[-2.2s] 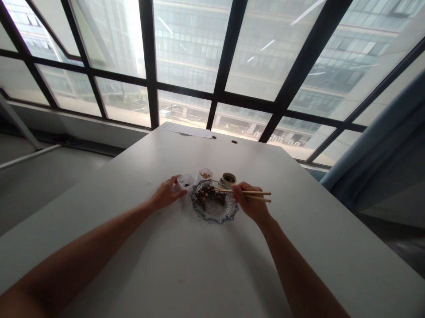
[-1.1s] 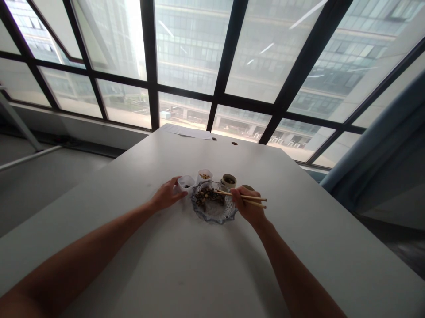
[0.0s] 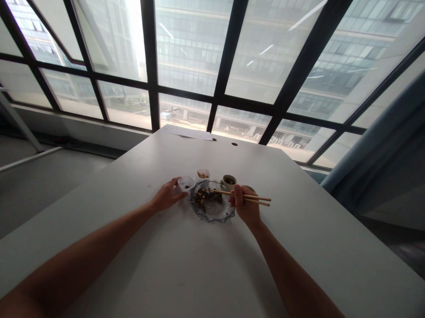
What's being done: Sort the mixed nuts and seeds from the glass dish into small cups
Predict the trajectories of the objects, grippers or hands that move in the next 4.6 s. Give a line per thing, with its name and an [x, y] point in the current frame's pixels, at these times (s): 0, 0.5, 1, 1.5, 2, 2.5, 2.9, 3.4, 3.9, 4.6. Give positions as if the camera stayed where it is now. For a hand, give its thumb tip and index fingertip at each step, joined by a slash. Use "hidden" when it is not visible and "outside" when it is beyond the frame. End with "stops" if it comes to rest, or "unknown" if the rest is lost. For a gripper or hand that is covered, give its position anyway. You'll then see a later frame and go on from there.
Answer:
pair of wooden chopsticks: [242, 196] [262, 194] [252, 189] [249, 192] [270, 189] [249, 196] [246, 193] [248, 192] [254, 197] [216, 188]
right hand: [234, 185]/[232, 196] [258, 181]/[249, 189] [254, 176]/[247, 189] [245, 182]/[241, 192] [274, 176]/[260, 185] [242, 182]/[239, 197] [237, 185]/[239, 198] [240, 182]/[238, 193] [244, 186]/[243, 193] [206, 181]/[207, 190]

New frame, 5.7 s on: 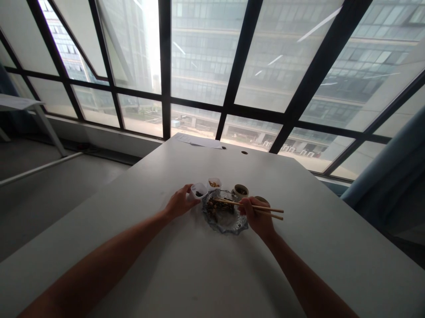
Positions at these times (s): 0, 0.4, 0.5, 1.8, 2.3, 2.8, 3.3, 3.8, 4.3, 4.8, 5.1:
pair of wooden chopsticks: [250, 207] [248, 206] [252, 202] [249, 190] [250, 208] [262, 206] [291, 209] [278, 204] [260, 209] [269, 207] [276, 209]
left hand: [197, 200]/[194, 186] [197, 200]/[194, 186] [198, 200]/[194, 186] [198, 200]/[194, 187] [198, 200]/[194, 187] [199, 200]/[195, 187] [198, 200]/[195, 187] [199, 200]/[195, 187] [198, 200]/[194, 185] [194, 196]/[188, 180] [214, 188]/[209, 170]
right hand: [242, 198]/[241, 210] [243, 195]/[240, 204] [255, 189]/[247, 200] [244, 181]/[239, 190] [239, 198]/[240, 211] [267, 192]/[263, 204] [293, 195]/[278, 203] [276, 192]/[267, 201] [252, 198]/[249, 209] [276, 192]/[267, 204] [273, 197]/[263, 204]

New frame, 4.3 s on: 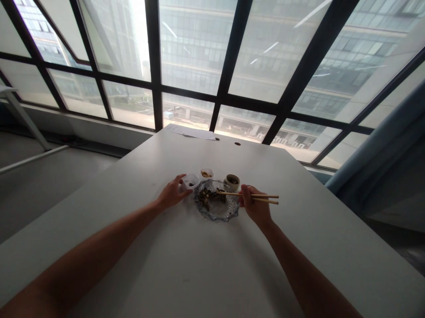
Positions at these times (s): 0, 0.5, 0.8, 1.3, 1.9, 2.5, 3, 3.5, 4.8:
pair of wooden chopsticks: [249, 196] [258, 194] [264, 195] [256, 185] [259, 191] [250, 200] [246, 203] [281, 191] [272, 196]
left hand: [191, 190]/[186, 175] [186, 186]/[180, 171] [206, 178]/[201, 161] [211, 178]/[212, 158] [214, 178]/[210, 161] [187, 185]/[179, 170] [186, 185]/[178, 171] [218, 184]/[214, 168] [225, 177]/[224, 166]
right hand: [242, 185]/[239, 196] [264, 180]/[257, 191] [261, 184]/[252, 191] [256, 174]/[246, 182] [253, 178]/[247, 190] [240, 192]/[242, 204] [235, 197]/[236, 206] [280, 179]/[268, 186] [268, 183]/[258, 195]

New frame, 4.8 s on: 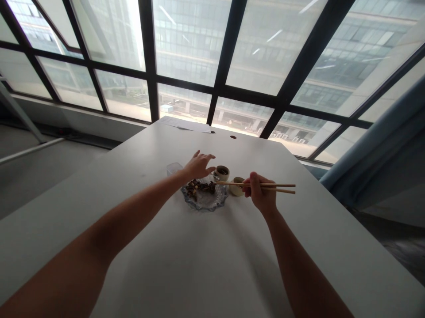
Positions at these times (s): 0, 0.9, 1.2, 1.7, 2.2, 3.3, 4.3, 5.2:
pair of wooden chopsticks: [256, 185] [255, 181] [246, 189] [235, 193] [233, 194] [251, 188] [212, 185] [232, 187]
left hand: [215, 168]/[215, 158] [172, 175]/[167, 165] [173, 176]/[167, 165] [174, 178]/[167, 164] [174, 179]/[167, 164] [172, 180]/[166, 163] [173, 181]/[169, 164] [171, 178]/[166, 164]
right hand: [252, 173]/[243, 185] [250, 171]/[247, 179] [241, 176]/[236, 189] [227, 186]/[226, 194] [223, 186]/[223, 195] [242, 179]/[240, 187] [201, 176]/[201, 183] [232, 175]/[226, 187]

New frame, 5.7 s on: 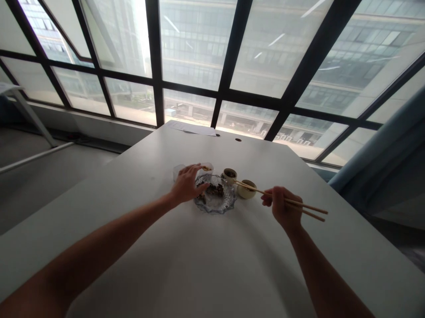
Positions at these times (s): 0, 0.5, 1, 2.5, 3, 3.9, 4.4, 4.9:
pair of wooden chopsticks: [280, 199] [306, 192] [298, 191] [238, 199] [247, 191] [273, 189] [274, 184] [258, 190]
left hand: [207, 184]/[203, 167] [249, 198]/[251, 175] [247, 196]/[247, 172] [186, 178]/[179, 163] [187, 179]/[180, 163] [232, 181]/[233, 161] [233, 180]/[229, 159] [229, 177]/[226, 166]
right hand: [274, 186]/[266, 194] [302, 177]/[290, 190] [292, 178]/[282, 188] [227, 194]/[226, 200] [246, 181]/[240, 189] [263, 179]/[260, 183] [269, 172]/[262, 180] [248, 181]/[246, 192]

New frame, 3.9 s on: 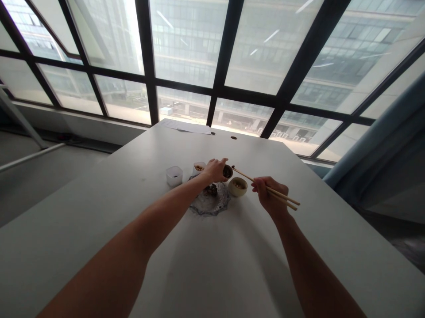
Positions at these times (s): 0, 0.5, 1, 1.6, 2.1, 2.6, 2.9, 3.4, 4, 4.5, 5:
pair of wooden chopsticks: [266, 188] [267, 184] [251, 190] [255, 185] [259, 187] [242, 193] [242, 193] [236, 195] [247, 188] [216, 186] [220, 184]
left hand: [226, 180]/[227, 159] [228, 180]/[223, 158] [223, 176]/[220, 165] [177, 179]/[169, 164] [177, 183]/[170, 166] [177, 183]/[170, 166] [177, 183]/[171, 167] [177, 183]/[171, 167] [175, 183]/[172, 166] [176, 184]/[175, 168] [177, 185]/[175, 168]
right hand: [256, 178]/[253, 182] [262, 171]/[255, 179] [241, 181]/[240, 192] [255, 172]/[247, 184] [256, 175]/[247, 184] [233, 183]/[232, 194] [232, 185]/[232, 194] [225, 188]/[226, 197] [240, 177]/[236, 186] [207, 179]/[206, 186] [212, 173]/[208, 183]

